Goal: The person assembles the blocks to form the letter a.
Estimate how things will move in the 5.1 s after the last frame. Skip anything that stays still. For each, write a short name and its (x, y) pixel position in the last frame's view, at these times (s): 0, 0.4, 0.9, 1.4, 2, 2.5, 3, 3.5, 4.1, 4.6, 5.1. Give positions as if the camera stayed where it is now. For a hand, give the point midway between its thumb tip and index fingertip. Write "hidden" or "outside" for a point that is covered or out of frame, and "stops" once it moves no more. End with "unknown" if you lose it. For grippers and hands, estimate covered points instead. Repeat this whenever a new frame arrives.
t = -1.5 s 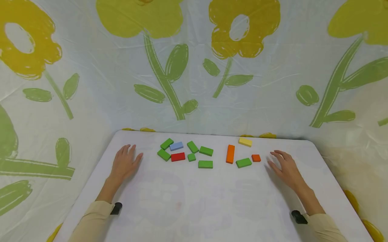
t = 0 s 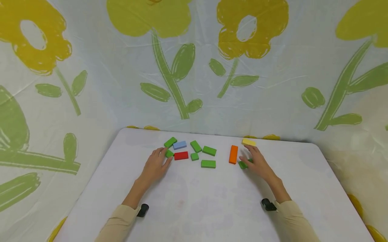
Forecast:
long orange block: (233, 155) (233, 155) (233, 154) (232, 156) (229, 159) (227, 166) (226, 171) stops
left hand: (170, 154) (177, 157) (186, 162) (193, 163) (197, 164) (204, 164) (210, 165) (216, 167) (224, 168) (228, 169) (228, 167)
right hand: (244, 152) (239, 152) (237, 152) (234, 154) (231, 155) (229, 162) (228, 167) (230, 165) (246, 155) (258, 154) (259, 159)

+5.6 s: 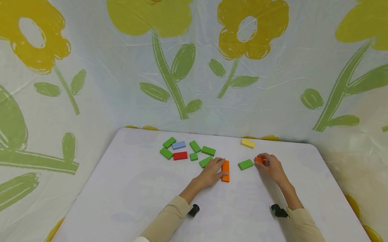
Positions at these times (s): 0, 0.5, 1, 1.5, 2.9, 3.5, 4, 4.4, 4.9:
small orange square block: (259, 160) (258, 165) (251, 173) (243, 181) (226, 185) stops
right hand: (259, 161) (261, 166) (254, 172) (245, 180) (230, 185) (227, 177) stops

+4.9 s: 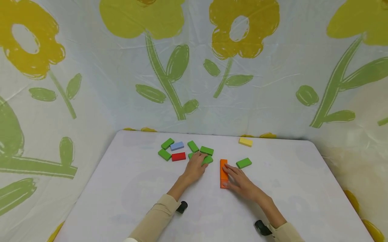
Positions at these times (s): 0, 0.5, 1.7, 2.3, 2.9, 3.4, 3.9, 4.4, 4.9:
green rectangular block: (207, 151) (207, 151) (207, 151) (210, 151) (209, 149) (205, 153) (201, 160) stops
left hand: (209, 161) (214, 160) (217, 157) (214, 150) (212, 148) (207, 153) (204, 161) stops

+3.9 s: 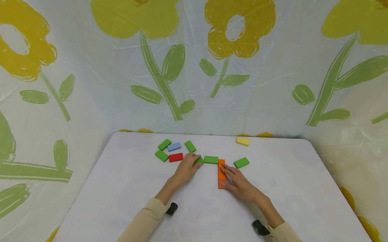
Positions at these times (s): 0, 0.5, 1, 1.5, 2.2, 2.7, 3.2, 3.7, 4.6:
green rectangular block: (190, 146) (190, 146) (190, 146) (190, 146) (190, 146) (191, 142) (192, 141) (194, 140) (200, 161)
left hand: (202, 162) (202, 161) (203, 161) (203, 161) (197, 148) (193, 143) (192, 144) (193, 139) (200, 157)

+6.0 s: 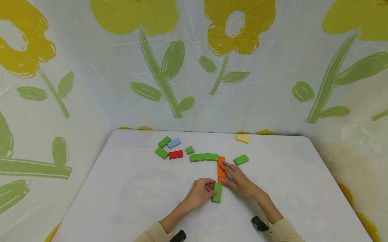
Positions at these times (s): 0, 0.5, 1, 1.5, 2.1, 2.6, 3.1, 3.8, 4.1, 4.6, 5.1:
red rectangular block: (176, 155) (176, 155) (176, 155) (176, 155) (176, 155) (176, 155) (176, 155) (178, 153) (177, 152) (180, 154) (191, 163)
left hand: (219, 189) (221, 190) (222, 190) (222, 190) (215, 181) (202, 163) (188, 151) (180, 154) (179, 154) (183, 156) (194, 164)

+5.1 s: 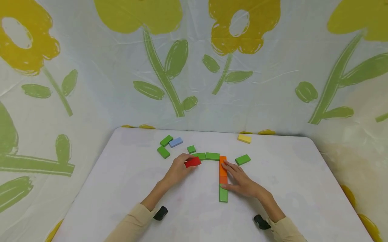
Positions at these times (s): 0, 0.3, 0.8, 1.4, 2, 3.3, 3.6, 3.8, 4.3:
red rectangular block: (193, 162) (201, 169) (209, 177) stops
left hand: (196, 163) (205, 170) (213, 178) (216, 180) (217, 179) (183, 147) (179, 143) stops

